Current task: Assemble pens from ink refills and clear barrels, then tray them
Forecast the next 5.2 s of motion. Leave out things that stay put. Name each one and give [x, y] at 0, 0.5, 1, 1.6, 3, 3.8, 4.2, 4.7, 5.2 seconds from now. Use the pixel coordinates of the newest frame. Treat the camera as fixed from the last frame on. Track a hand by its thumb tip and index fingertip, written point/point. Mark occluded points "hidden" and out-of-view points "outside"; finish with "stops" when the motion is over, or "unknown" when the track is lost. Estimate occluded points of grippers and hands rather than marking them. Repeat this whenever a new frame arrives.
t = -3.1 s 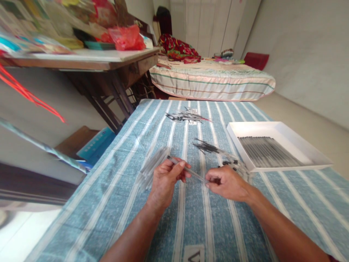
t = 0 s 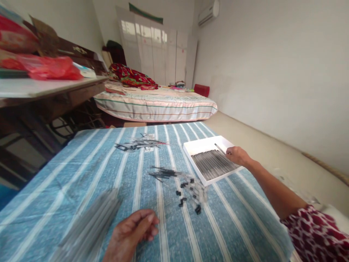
clear pen with black end plug: [222, 150] [224, 155] [225, 157] hidden hidden hidden hidden hidden hidden
clear pen barrel: hidden hidden hidden hidden [116, 215] [120, 222] [130, 226] [129, 221] [132, 220]
left hand: [158, 215]/[157, 216] [158, 215]/[158, 217] [159, 215]/[158, 218] [149, 215]/[150, 219] [119, 220]/[122, 224] [125, 219]/[128, 224] [136, 222]/[137, 226] [139, 218]/[140, 214] [140, 219]/[143, 204]

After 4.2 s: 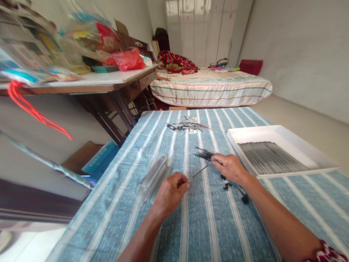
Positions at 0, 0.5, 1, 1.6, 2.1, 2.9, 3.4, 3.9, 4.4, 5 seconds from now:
clear pen barrel: [183, 184] [183, 180] [186, 181] [193, 187] [195, 189] [196, 191] [197, 193] [198, 195] stops
small black pen end plug: hidden hidden [222, 175] [210, 180] [211, 180] [208, 185] [207, 188] [207, 193] stops
left hand: [187, 183]/[188, 186] [191, 181]/[191, 178] [192, 182]/[193, 171] [201, 189]/[204, 182] [203, 192]/[206, 190] [204, 194]/[208, 192] [202, 196]/[210, 195] [202, 200]/[210, 201] [201, 200]/[210, 203] [201, 200]/[209, 204]
right hand: [215, 161]/[212, 164] [212, 166]/[208, 165] [223, 177]/[223, 179] [211, 182]/[208, 180] [211, 185]/[210, 182] [208, 190]/[208, 187] [207, 191]/[206, 192] [206, 196]/[207, 200] [210, 197]/[208, 198] [208, 195]/[211, 200]

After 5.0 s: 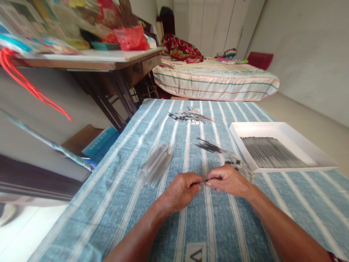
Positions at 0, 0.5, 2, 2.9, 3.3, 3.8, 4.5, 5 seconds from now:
clear pen barrel: [197, 183] [197, 182] [197, 182] [198, 180] [194, 176] [189, 169] [186, 170] [189, 171]
small black pen end plug: [206, 181] [208, 180] [206, 180] [205, 178] [205, 170] [195, 159] [181, 150] [174, 151]
left hand: [200, 187]/[207, 191] [201, 187]/[207, 189] [201, 186]/[207, 188] [200, 183]/[204, 188] [197, 179]/[197, 183] [193, 172]/[191, 175] [190, 164]/[188, 170] [190, 162]/[190, 166]
right hand: [207, 183]/[210, 188] [207, 184]/[208, 182] [206, 179]/[213, 188] [205, 178]/[211, 185] [217, 164]/[222, 173] [236, 174]/[239, 177] [238, 183]/[240, 186] [210, 195]/[215, 195]

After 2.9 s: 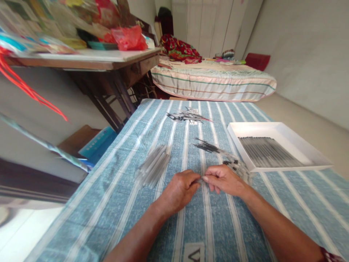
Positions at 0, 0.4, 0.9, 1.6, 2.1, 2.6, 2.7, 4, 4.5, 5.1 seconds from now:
clear pen barrel: [196, 180] [192, 176] [187, 169] [184, 171] [187, 171] [187, 170] [187, 169] [196, 162] [269, 151] hidden
small black pen end plug: [203, 178] [203, 170] [193, 159] [179, 150] [172, 151] [171, 151] [172, 153] [182, 150] hidden hidden
small clear pen tip: hidden hidden hidden hidden [206, 191] [201, 187] [199, 184] hidden hidden hidden
left hand: [198, 184]/[202, 188] [195, 179]/[195, 183] [191, 172]/[189, 175] [188, 164]/[186, 170] [187, 163]/[187, 166] [188, 163]/[187, 166] [188, 164]/[187, 166] [196, 166]/[196, 169] [200, 171]/[199, 174] [199, 173]/[197, 176]
right hand: [203, 178]/[209, 185] [215, 164]/[220, 173] [234, 174]/[236, 176] [236, 182]/[238, 185] [208, 195]/[213, 195] [200, 191]/[205, 191] [200, 188]/[204, 189] [209, 172]/[212, 178] [270, 153]/[271, 158] [248, 150]/[252, 158]

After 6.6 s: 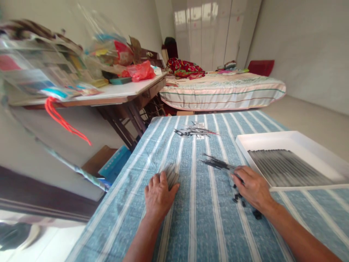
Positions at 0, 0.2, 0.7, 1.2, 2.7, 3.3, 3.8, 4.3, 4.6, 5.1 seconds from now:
left hand: [175, 183]/[165, 174] [173, 182]/[166, 173] [178, 182]/[170, 171] [192, 181]/[183, 169] [212, 182]/[197, 166] [209, 180]/[198, 167] stops
right hand: [234, 175]/[233, 176] [235, 173]/[233, 176] [235, 171]/[232, 172] [229, 178]/[235, 167] [230, 176]/[236, 173] [231, 177]/[237, 174] [233, 177]/[236, 177] stops

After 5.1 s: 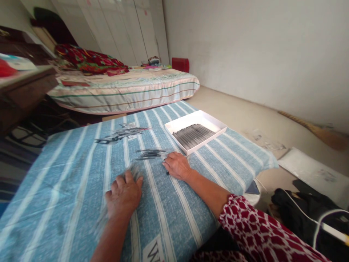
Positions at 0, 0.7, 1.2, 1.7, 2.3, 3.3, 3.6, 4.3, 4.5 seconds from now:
right hand: [163, 165]/[167, 165] [178, 196]/[180, 199] [243, 206]/[240, 195] [240, 201]/[237, 190] [241, 201]/[239, 193] [253, 199]/[254, 186] [253, 199]/[253, 186] [249, 201]/[245, 190] [249, 201]/[246, 190]

